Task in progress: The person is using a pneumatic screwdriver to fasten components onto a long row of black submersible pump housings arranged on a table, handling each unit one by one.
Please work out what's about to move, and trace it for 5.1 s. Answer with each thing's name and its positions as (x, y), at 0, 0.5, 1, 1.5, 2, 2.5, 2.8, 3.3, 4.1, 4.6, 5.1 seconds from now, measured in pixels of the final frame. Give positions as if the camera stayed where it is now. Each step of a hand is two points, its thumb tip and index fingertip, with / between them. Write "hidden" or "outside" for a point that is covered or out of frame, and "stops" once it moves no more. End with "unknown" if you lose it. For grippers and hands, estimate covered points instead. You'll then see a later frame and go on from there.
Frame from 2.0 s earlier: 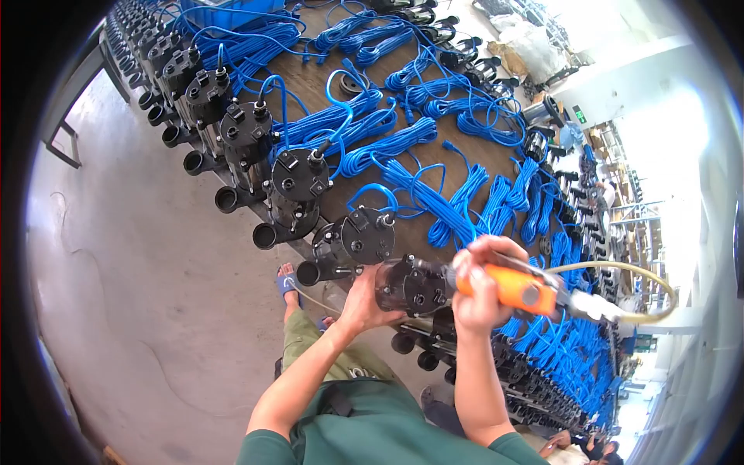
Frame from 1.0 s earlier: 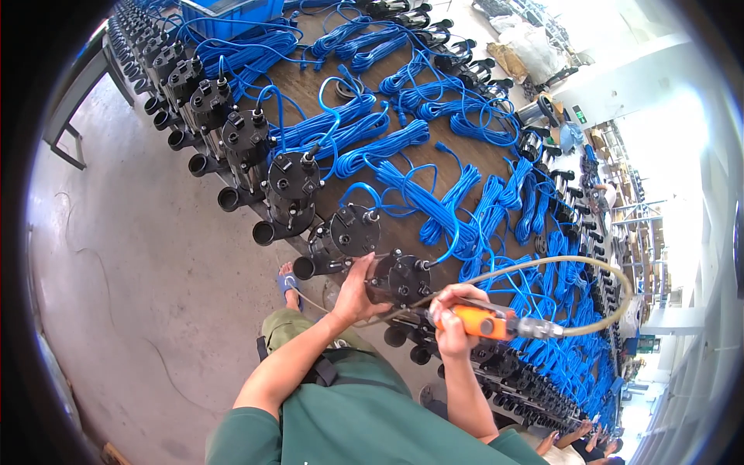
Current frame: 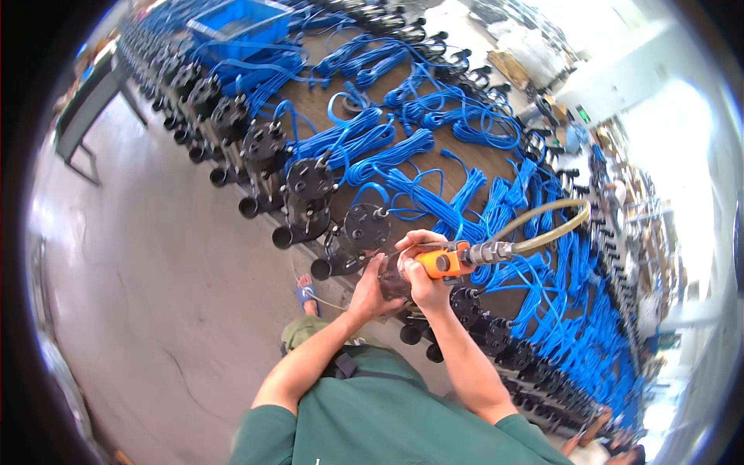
orange pneumatic screwdriver with air hose: (442, 263) (475, 259) (590, 354) (528, 357) (486, 325) (480, 332) (567, 386) (560, 353) (520, 317) (528, 308) (500, 297)
left hand: (401, 300)/(380, 256) (391, 296)/(367, 259) (389, 312)/(389, 304) (404, 318)/(404, 312) (403, 316)/(403, 312) (406, 319)/(403, 316) (442, 251)/(442, 249) (421, 288)/(428, 301) (398, 286)/(404, 289) (399, 294)/(400, 290) (407, 288)/(408, 283)
right hand: (410, 259)/(415, 236) (455, 249)/(462, 241) (556, 320)/(579, 290) (501, 341)/(520, 318) (459, 313)/(469, 300) (463, 326)/(479, 304) (546, 365)/(569, 356) (537, 338)/(553, 337) (503, 296)/(513, 292) (498, 290)/(519, 283) (480, 279)/(490, 263)

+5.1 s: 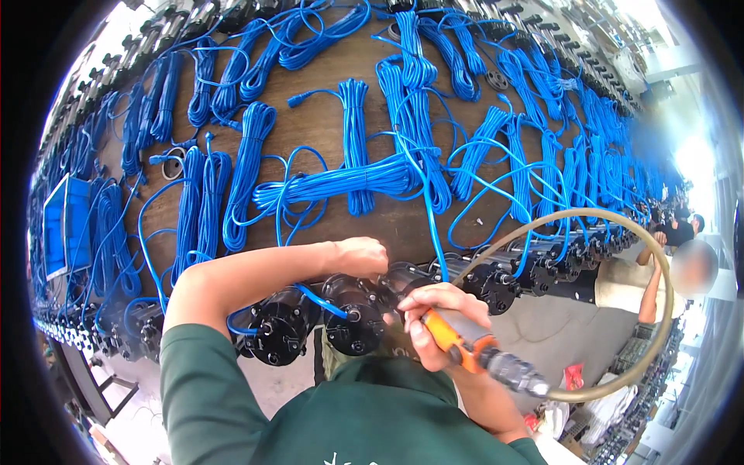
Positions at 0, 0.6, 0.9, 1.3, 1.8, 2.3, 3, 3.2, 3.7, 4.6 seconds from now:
orange pneumatic screwdriver with air hose: (456, 338) (578, 376) (547, 359) (548, 321) (524, 306) (521, 321) (540, 344) (530, 318) (489, 345) (460, 255)
left hand: (373, 281)/(371, 273) (430, 318)/(448, 311) (433, 286)/(434, 284) (428, 282)/(433, 280) (424, 287)/(433, 282) (435, 295)/(381, 285) (428, 290)/(378, 281) (428, 289)/(382, 281) (430, 288)/(381, 281) (380, 315)/(370, 293)
right hand: (417, 321)/(416, 295) (547, 370)/(560, 350) (530, 358)/(531, 333) (515, 319)/(517, 294) (485, 307)/(486, 290) (462, 322)/(465, 293) (503, 348)/(500, 324) (494, 320)/(497, 307) (445, 352)/(437, 344) (441, 275)/(441, 263)

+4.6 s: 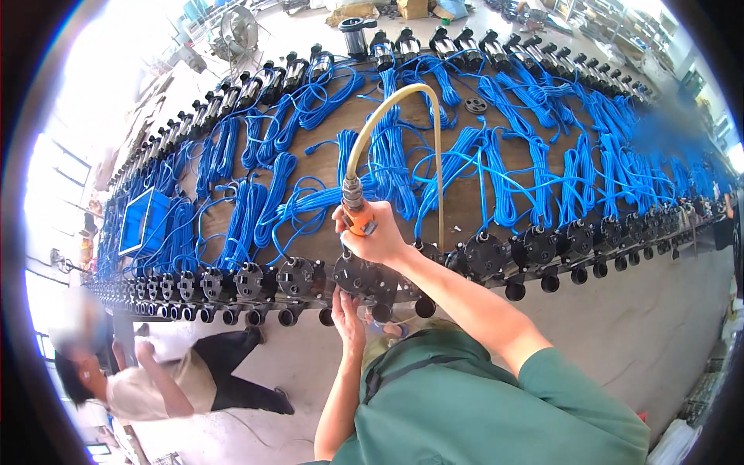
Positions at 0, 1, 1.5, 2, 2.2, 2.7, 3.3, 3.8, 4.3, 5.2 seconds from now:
orange pneumatic screwdriver with air hose: (359, 217) (437, 270) (421, 272) (551, 271) (532, 280) (469, 238) (474, 243) (420, 234) (410, 245) (509, 267)
left hand: (342, 294)/(343, 281) (409, 293)/(407, 288) (402, 300)/(399, 294) (397, 253)/(406, 248) (420, 264)/(436, 266) (418, 269)/(428, 272) (404, 269)/(415, 268) (403, 277)/(407, 275) (405, 277)/(409, 275) (440, 285)/(445, 281)
right hand: (345, 232)/(339, 220) (407, 280)/(397, 255) (392, 281)/(380, 261) (511, 261)/(528, 238) (502, 270)/(518, 256) (447, 229)/(462, 217) (450, 235)/(461, 220) (399, 236)/(419, 212) (390, 239)/(397, 222) (484, 273)/(477, 240)

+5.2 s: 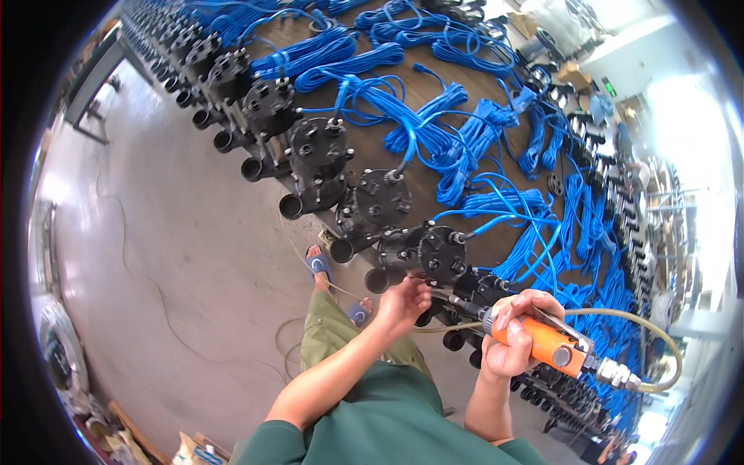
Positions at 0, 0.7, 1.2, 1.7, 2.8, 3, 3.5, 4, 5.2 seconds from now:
orange pneumatic screwdriver with air hose: (543, 342) (510, 309) (504, 293) (527, 300) (535, 239) (504, 228) (468, 268) (549, 258) (540, 336)
left hand: (411, 279)/(419, 280) (416, 279)/(420, 279) (398, 279)/(408, 283) (415, 282)/(420, 281) (424, 288)/(410, 229) (423, 291)/(421, 231) (426, 285)/(417, 228) (417, 273)/(398, 247) (419, 290)/(420, 283)
right hand: (515, 326)/(540, 295) (484, 291)/(501, 271) (474, 280)/(489, 254) (506, 287)/(514, 261) (502, 227)/(515, 199) (472, 215)/(480, 196) (424, 252)/(431, 233) (523, 240)/(532, 225) (508, 322)/(528, 300)

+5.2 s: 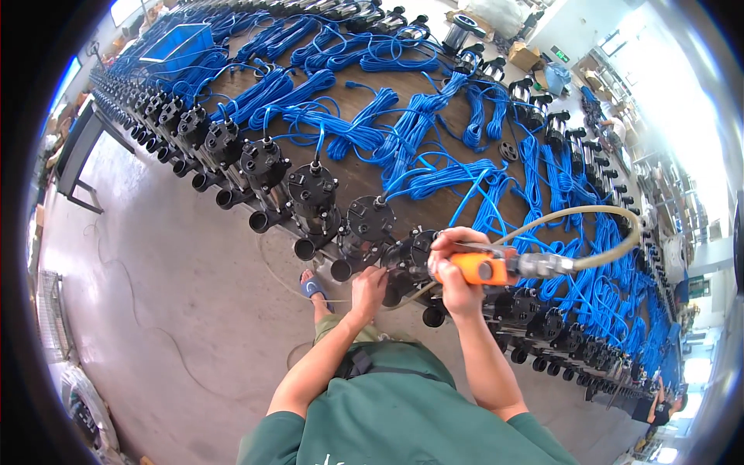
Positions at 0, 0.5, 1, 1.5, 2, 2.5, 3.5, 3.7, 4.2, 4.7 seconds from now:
orange pneumatic screwdriver with air hose: (479, 267) (446, 251) (428, 265) (560, 282) (523, 252) (500, 257) (498, 252) (498, 254) (519, 233) (454, 223)
left hand: (387, 275)/(386, 269) (382, 276)/(382, 271) (394, 148)/(386, 153) (406, 260)/(414, 269) (409, 261)/(411, 265) (409, 262)/(412, 266) (416, 264)/(417, 266) (408, 256)/(414, 260) (382, 261)/(388, 261) (387, 260)/(390, 263)
right hand: (438, 260)/(449, 233) (411, 248)/(412, 230) (409, 259)/(415, 231) (520, 271)/(547, 266) (494, 240)/(516, 234) (476, 241)/(490, 234) (475, 239)/(489, 230) (475, 240)/(489, 231) (485, 230)/(510, 219) (428, 212)/(440, 199)

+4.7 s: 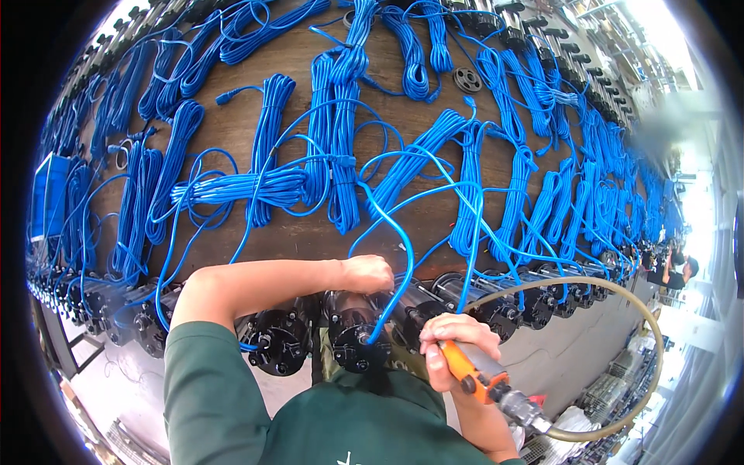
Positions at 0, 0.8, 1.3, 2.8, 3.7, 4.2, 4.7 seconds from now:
orange pneumatic screwdriver with air hose: (468, 369) (579, 438) (530, 384) (499, 364) (494, 302) (475, 302) (474, 352)
left hand: (381, 294)/(386, 291) (416, 368)/(416, 364) (426, 305)/(431, 304) (436, 316)/(390, 297) (426, 329)/(381, 323) (433, 327)/(382, 322) (423, 321)/(377, 322)
right hand: (430, 344)/(440, 329) (553, 429)/(585, 416) (504, 381)/(505, 357) (458, 359)/(451, 337) (467, 321)/(472, 315) (459, 321)/(461, 307) (457, 370)/(455, 368)

